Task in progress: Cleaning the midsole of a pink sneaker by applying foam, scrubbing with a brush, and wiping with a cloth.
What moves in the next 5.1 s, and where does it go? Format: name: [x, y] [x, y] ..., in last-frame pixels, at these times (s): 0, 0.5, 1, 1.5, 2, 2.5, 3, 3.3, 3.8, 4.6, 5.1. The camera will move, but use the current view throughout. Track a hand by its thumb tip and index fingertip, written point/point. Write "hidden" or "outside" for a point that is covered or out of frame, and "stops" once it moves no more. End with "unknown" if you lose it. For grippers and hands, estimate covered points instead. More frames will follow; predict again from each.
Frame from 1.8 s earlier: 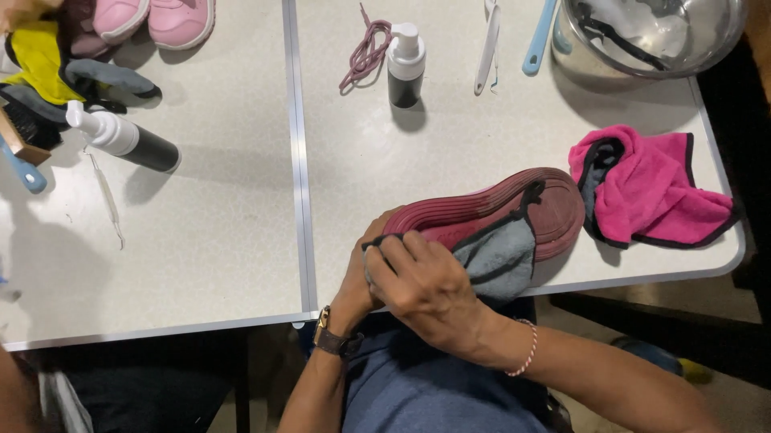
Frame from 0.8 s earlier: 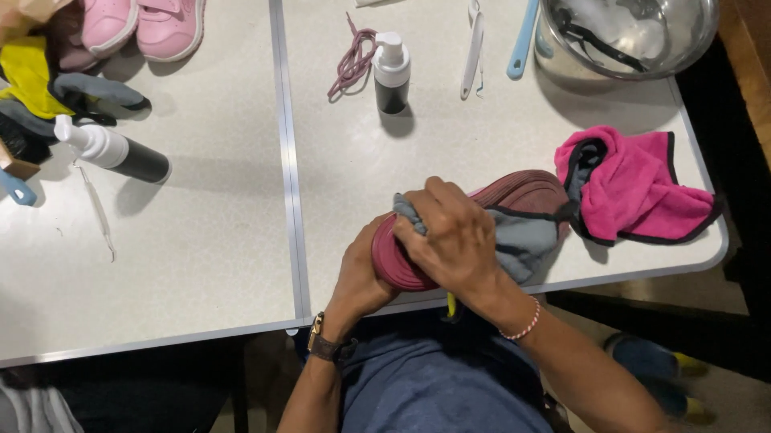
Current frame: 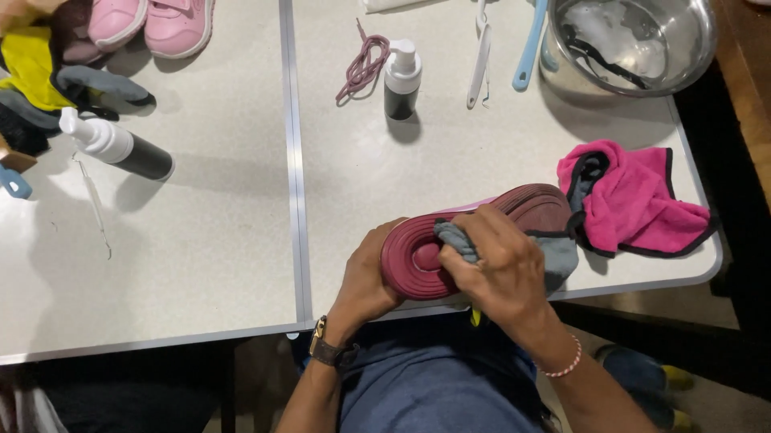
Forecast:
pink sneaker with maroon sole: [475, 231] [473, 237] [473, 235] [476, 228] [475, 234] [481, 235] [435, 238] [432, 240] [430, 240] [430, 241] [447, 234]
grey and yellow cloth: [536, 257] [535, 257] [542, 256] [530, 246] [529, 263] [541, 269] [565, 236] [546, 235] [567, 233] stops
black foam bottle with white pump: [402, 83] [402, 83] [402, 83] [402, 83] [402, 83] [402, 83] [402, 83] [402, 83] [402, 83] [549, 200] [523, 274]
left hand: [423, 277]/[415, 217] [422, 274]/[416, 219] [426, 274]/[419, 217] [425, 272]/[420, 216] [426, 272]/[421, 216] [427, 273]/[422, 216] [386, 269]/[376, 226] [381, 270]/[372, 227] [379, 274]/[372, 231] [388, 292]/[368, 223] [414, 283]/[382, 232]
right hand: [445, 242]/[452, 229] [434, 265]/[430, 254] [460, 284]/[470, 272] [431, 288]/[430, 273] [442, 309]/[428, 299] [462, 307]/[450, 288] [584, 186]/[586, 206] [544, 195]/[549, 179] [398, 114]/[430, 50] [519, 222]/[548, 169] [496, 277]/[546, 239]

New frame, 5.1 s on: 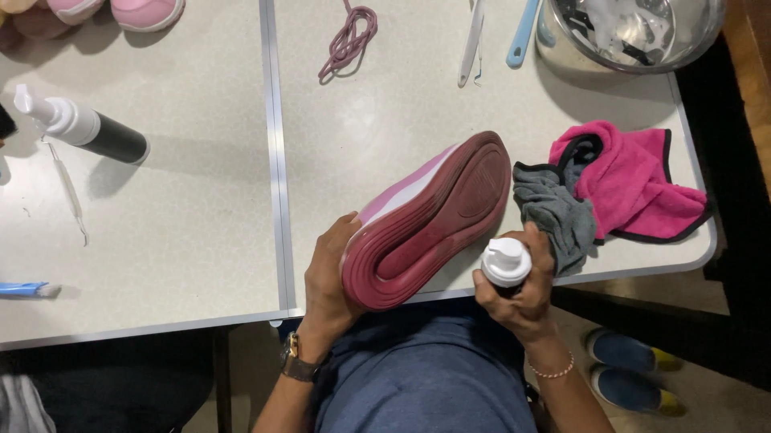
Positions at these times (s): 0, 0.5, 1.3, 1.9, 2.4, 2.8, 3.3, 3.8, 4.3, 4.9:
pink sneaker with maroon sole: [428, 223] [411, 203] [415, 202] [415, 202] [417, 213] [418, 212] [415, 217] stops
black foam bottle with white pump: [506, 265] [471, 253] [461, 253] [460, 245] [469, 241] [469, 240] [538, 223] [515, 104] stops
black scrubbing brush: [620, 46] [620, 46] [620, 46] [620, 46] [620, 46] [620, 46] [620, 46] [620, 46] [625, 47] [648, 11]
left hand: [394, 273]/[359, 220] [387, 262]/[345, 214] [391, 261]/[351, 212] [392, 261]/[352, 211] [388, 267]/[352, 218] [388, 267]/[354, 219] [381, 269]/[348, 212] [370, 274]/[350, 216] stops
right hand: [480, 267]/[530, 228] [448, 257]/[465, 223] [439, 258]/[446, 224] [437, 249]/[447, 216] [448, 245]/[466, 205] [449, 250]/[467, 213] [507, 223]/[570, 172] [493, 103]/[540, 66] [641, 24]/[639, 7] [658, 33]/[680, 24]

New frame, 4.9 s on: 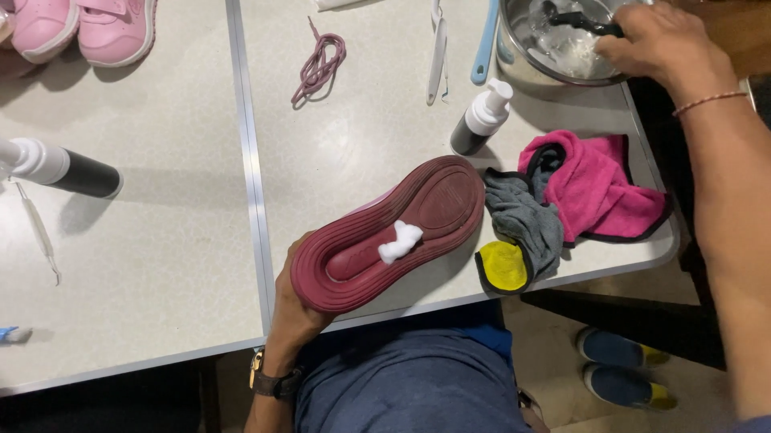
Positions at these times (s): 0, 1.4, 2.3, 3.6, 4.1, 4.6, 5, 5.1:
black scrubbing brush: [593, 24] [606, 64] [621, 61] [615, 64] [685, 31] [660, 37] [624, 58] [644, 37]
right hand: [603, 44]/[623, 35] [621, 82]/[638, 65] [640, 81]/[652, 68] [630, 86]/[646, 86] [661, 42]/[667, 9] [654, 57]/[663, 32] [628, 75]/[635, 44] [640, 60]/[654, 16]

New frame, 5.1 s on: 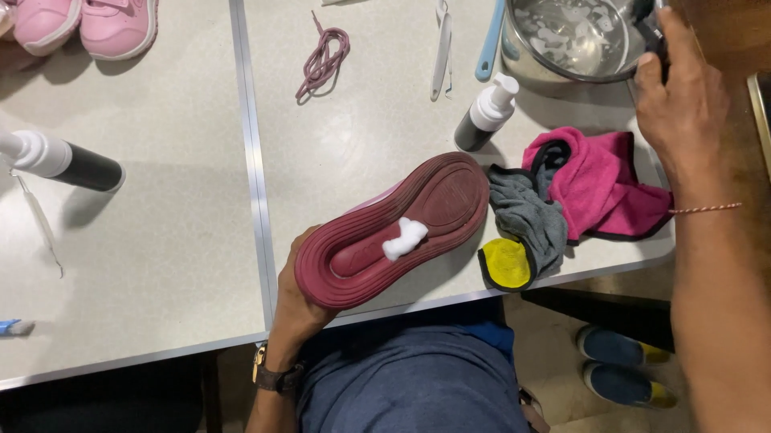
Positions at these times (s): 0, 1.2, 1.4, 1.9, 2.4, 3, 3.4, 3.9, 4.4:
pink sneaker with maroon sole: [392, 231] [392, 234] [397, 232] [399, 238] [404, 237] [406, 236] [411, 233] [415, 240] [417, 232]
black scrubbing brush: [651, 36] [497, 216] [464, 225] [457, 239] [456, 223] [438, 233] [423, 252] [444, 238] [432, 263]
left hand: [351, 281]/[330, 232] [356, 284]/[328, 226] [362, 296]/[323, 227] [380, 299]/[335, 235] [386, 298]/[343, 240] [389, 292]/[346, 238] [392, 294]/[349, 239] [399, 297]/[354, 241] [399, 295]/[356, 238]
right hand: [647, 59]/[661, 14] [518, 220]/[499, 205] [472, 231]/[456, 216] [457, 234]/[461, 228] [450, 220]/[460, 217] [439, 223]/[448, 223] [412, 250]/[426, 251] [429, 233]/[449, 238] [419, 263]/[438, 257]

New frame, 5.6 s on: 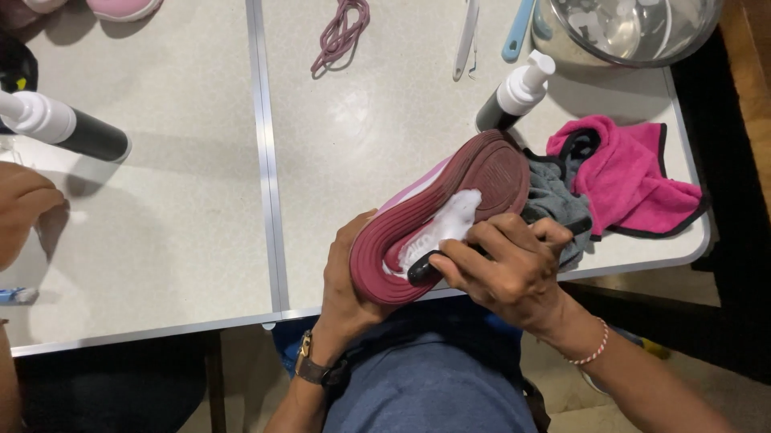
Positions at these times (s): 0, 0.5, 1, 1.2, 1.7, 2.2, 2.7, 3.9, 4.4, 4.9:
black scrubbing brush: [458, 257] [471, 246] [490, 233] [452, 267] [469, 250] [455, 260] [437, 268] [476, 207] [454, 229] [446, 233]
right hand: [441, 252]/[451, 248] [452, 239]/[464, 240] [462, 235]/[474, 232] [433, 255]/[445, 253] [446, 244]/[460, 245] [430, 251]/[445, 252] [408, 257]/[424, 258] [451, 190]/[484, 213] [433, 201]/[461, 227] [416, 205]/[450, 233]

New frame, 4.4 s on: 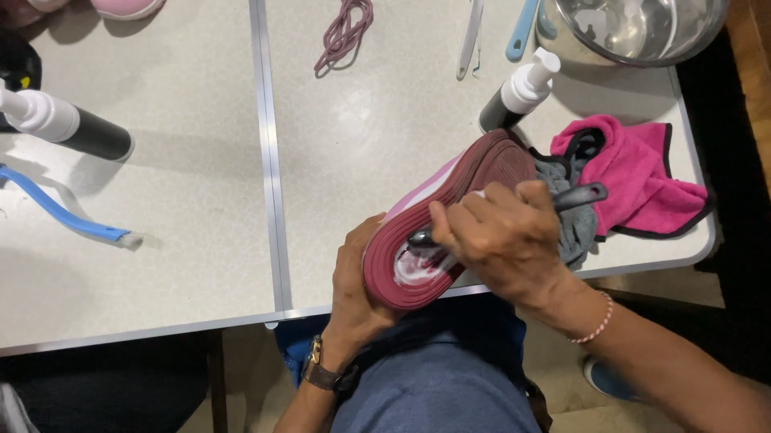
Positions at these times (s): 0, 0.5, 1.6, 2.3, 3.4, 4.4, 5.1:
black scrubbing brush: [460, 229] [453, 232] [485, 207] [503, 219] [487, 242] [541, 215] [525, 206]
right hand: [439, 201]/[467, 227] [422, 205]/[456, 233] [451, 189]/[488, 215] [472, 197]/[499, 227] [460, 227]/[480, 243] [513, 197]/[537, 225] [491, 187]/[516, 217]

